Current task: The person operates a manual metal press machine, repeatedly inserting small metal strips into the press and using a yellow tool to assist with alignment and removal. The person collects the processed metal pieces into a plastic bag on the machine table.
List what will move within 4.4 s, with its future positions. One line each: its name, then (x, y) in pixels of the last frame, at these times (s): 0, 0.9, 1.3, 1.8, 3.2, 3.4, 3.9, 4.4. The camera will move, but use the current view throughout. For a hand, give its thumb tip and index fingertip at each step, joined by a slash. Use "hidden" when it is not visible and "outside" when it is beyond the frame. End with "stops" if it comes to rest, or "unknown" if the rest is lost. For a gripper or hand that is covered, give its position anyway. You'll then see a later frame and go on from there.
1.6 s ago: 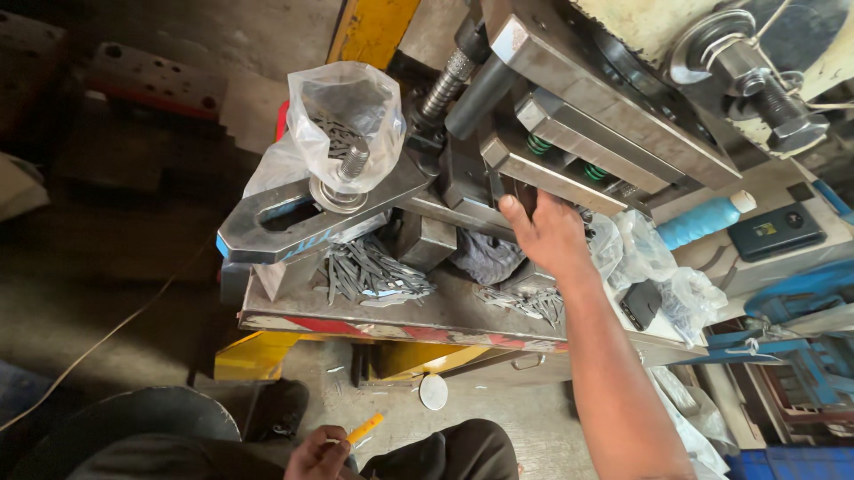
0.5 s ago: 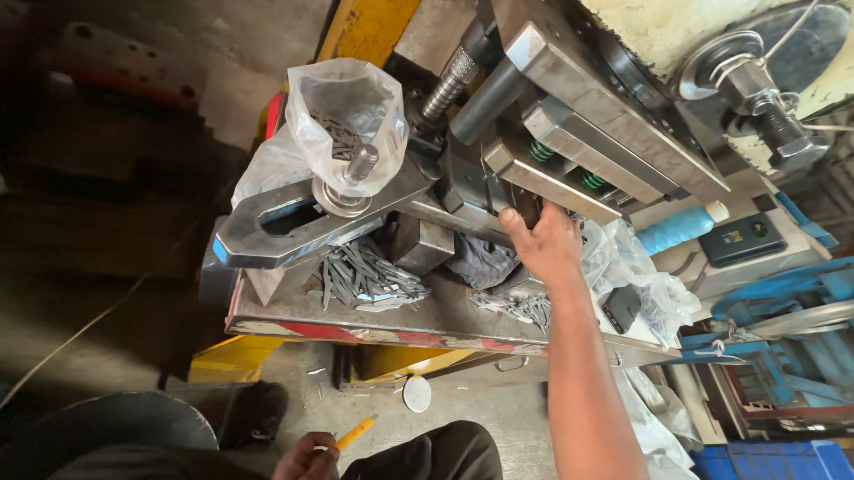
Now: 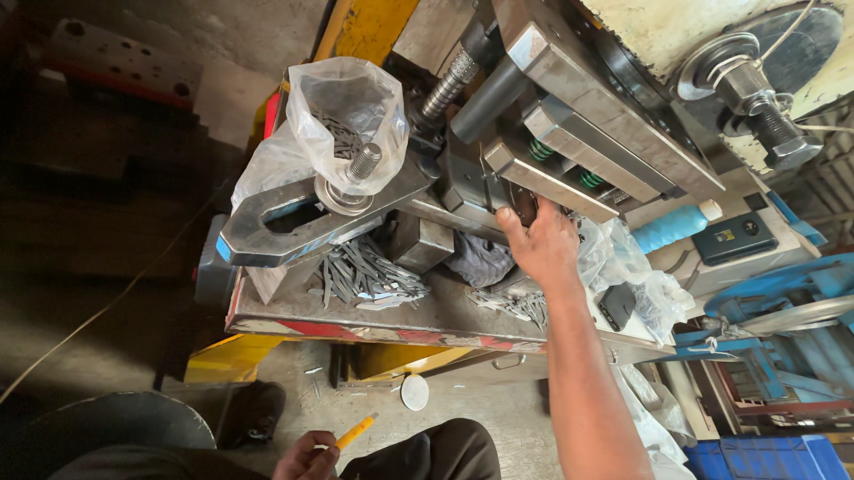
yellow utility knife: (355, 432) (392, 412) (542, 228) (538, 184) (538, 204) (533, 209) (397, 400) (379, 452)
left hand: (345, 434)/(344, 427) (369, 409)/(371, 399) (518, 254)/(516, 249) (523, 186)/(524, 181) (525, 214)/(521, 210) (523, 234)/(518, 227) (378, 402)/(379, 394) (383, 442)/(383, 433)
right hand: (499, 212)/(536, 182) (535, 242)/(580, 193) (545, 229)/(557, 161) (556, 231)/(555, 175) (554, 233)/(561, 176) (548, 235)/(561, 168) (533, 229)/(531, 179) (517, 236)/(520, 225)

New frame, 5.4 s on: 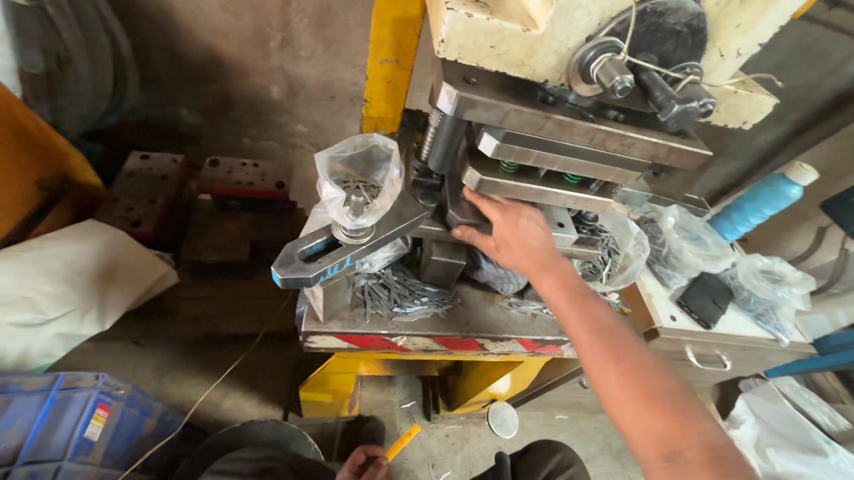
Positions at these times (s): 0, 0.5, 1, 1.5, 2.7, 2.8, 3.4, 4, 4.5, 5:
yellow utility knife: (402, 443) (405, 438) (405, 439) (406, 435) (411, 454) (411, 455) (423, 454) (431, 451) (420, 450) (412, 444)
small thin metal strip: hidden (466, 213) (471, 210) hidden hidden hidden hidden (503, 296) (519, 238) hidden
left hand: (401, 422)/(394, 411) (408, 426)/(404, 418) (402, 429)/(401, 421) (399, 422)/(396, 416) (396, 466)/(399, 460) (398, 465)/(400, 460) (415, 454)/(413, 449) (422, 453)/(423, 449) (423, 443)/(420, 437) (412, 441)/(410, 436)
right hand: (458, 233)/(469, 193) (483, 223)/(482, 215) (465, 244)/(478, 197) (471, 234)/(488, 180) (473, 320)/(475, 305) (468, 323)/(467, 302) (487, 316)/(496, 314) (511, 311)/(514, 301) (521, 267)/(523, 252) (481, 225)/(499, 189)

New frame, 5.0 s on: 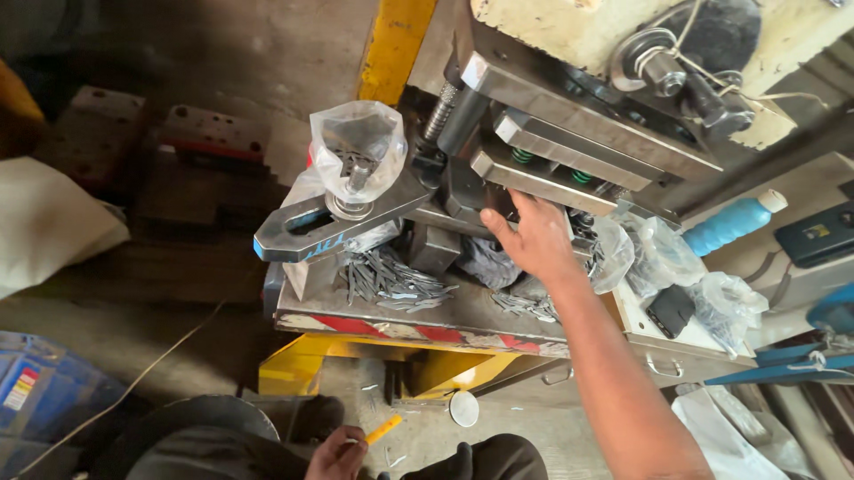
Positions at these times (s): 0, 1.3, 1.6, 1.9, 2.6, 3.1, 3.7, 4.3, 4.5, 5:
left hand: (383, 427)/(381, 421) (378, 425)/(377, 419) (379, 426)/(378, 419) (380, 425)/(378, 419) (384, 412)/(379, 401) (385, 410)/(378, 401) (387, 412)/(383, 403) stops
right hand: (483, 214)/(504, 179) (475, 223)/(501, 177) (477, 221)/(500, 176) (487, 228)/(512, 174) (478, 229)/(503, 161) (483, 219)/(510, 165) stops

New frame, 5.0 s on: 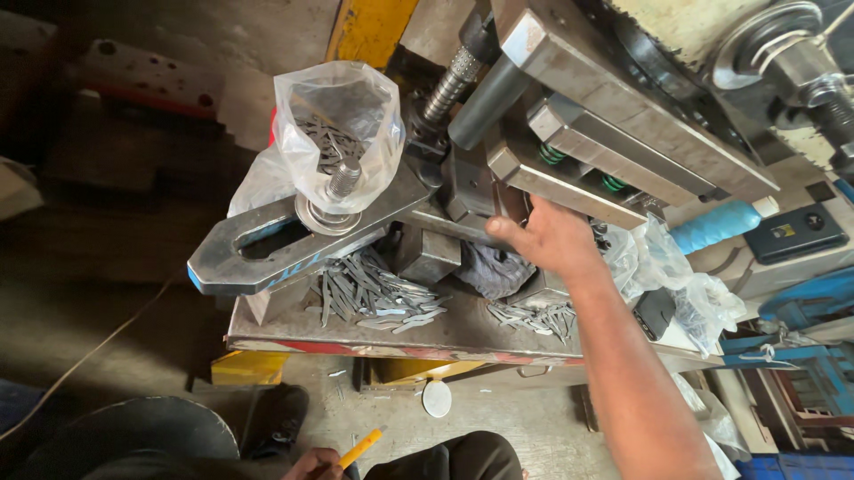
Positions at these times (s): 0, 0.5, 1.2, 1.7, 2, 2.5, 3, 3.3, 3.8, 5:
yellow utility knife: (360, 448) (357, 449) (356, 450) (360, 452) (358, 456) (348, 453) (356, 446) (358, 437) (502, 218) (390, 432)
left hand: (357, 447)/(353, 436) (354, 445)/(350, 431) (355, 442)/(350, 431) (363, 448)/(359, 433) (358, 443)/(353, 437) (368, 452)/(369, 445) (375, 445)/(379, 444) (352, 433)/(357, 430) (481, 228)/(485, 224) (358, 443)/(358, 440)
right hand: (489, 226)/(517, 167) (492, 226)/(512, 184) (518, 187)/(524, 170) (506, 197)/(496, 172) (505, 170)/(508, 154) (510, 200)/(509, 176) (468, 234)/(508, 168) (471, 249)/(510, 165) (493, 252)/(510, 178) (494, 247)/(502, 183)

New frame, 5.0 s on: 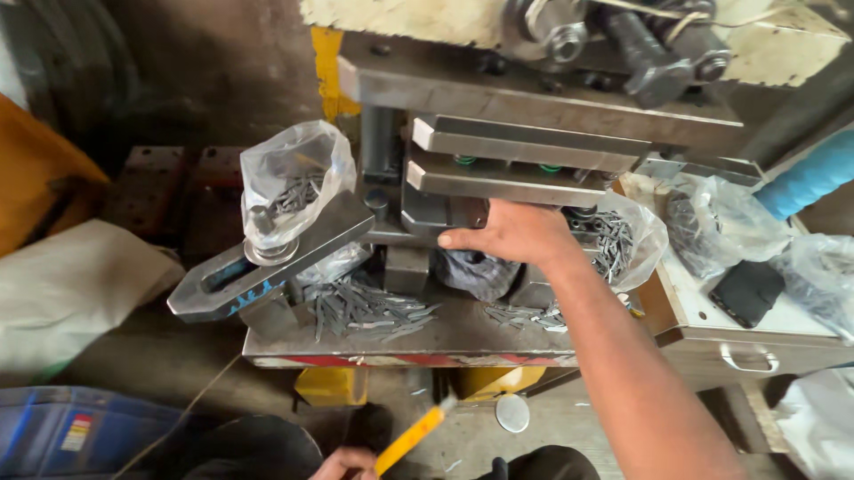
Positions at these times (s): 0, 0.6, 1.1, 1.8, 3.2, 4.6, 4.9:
yellow utility knife: (410, 439) (390, 445) (388, 443) (389, 441) (381, 439) stops
right hand: (445, 247)/(455, 183) (445, 239)/(476, 167) (443, 244)/(468, 167) (448, 214)/(473, 164) (473, 186)/(485, 166) (476, 194)/(485, 176) (465, 190)/(479, 168)

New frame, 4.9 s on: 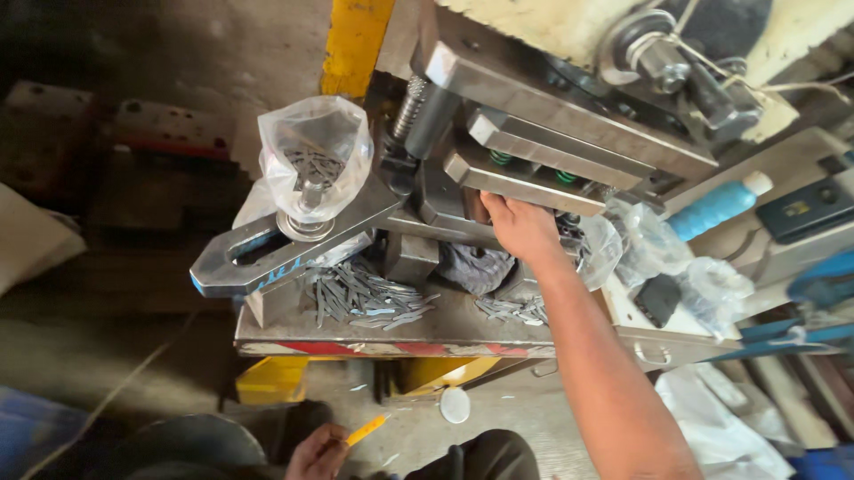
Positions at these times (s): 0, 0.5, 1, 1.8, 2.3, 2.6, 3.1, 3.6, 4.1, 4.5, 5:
yellow utility knife: (364, 431) (439, 452) (429, 459) (428, 453) (428, 452) (427, 452) (425, 456) (421, 455) (422, 446) (408, 447) (474, 400)
left hand: (356, 429)/(360, 426) (416, 479)/(413, 476) (448, 229)/(442, 187) (425, 188)/(419, 170) (427, 193)/(423, 173) (423, 187)/(416, 174) (432, 196)/(425, 173) (418, 191)/(415, 166) (435, 192)/(428, 167) (433, 191)/(429, 169) (430, 185)/(428, 167)
right hand: (481, 191)/(489, 172) (415, 458)/(377, 446) (421, 444)/(393, 461) (412, 435)/(389, 457) (410, 434)/(387, 456) (410, 434)/(388, 454) (413, 437)/(390, 455) (409, 440)/(387, 459) (407, 439)/(388, 458) (405, 447)/(386, 448) (483, 415)/(478, 385)

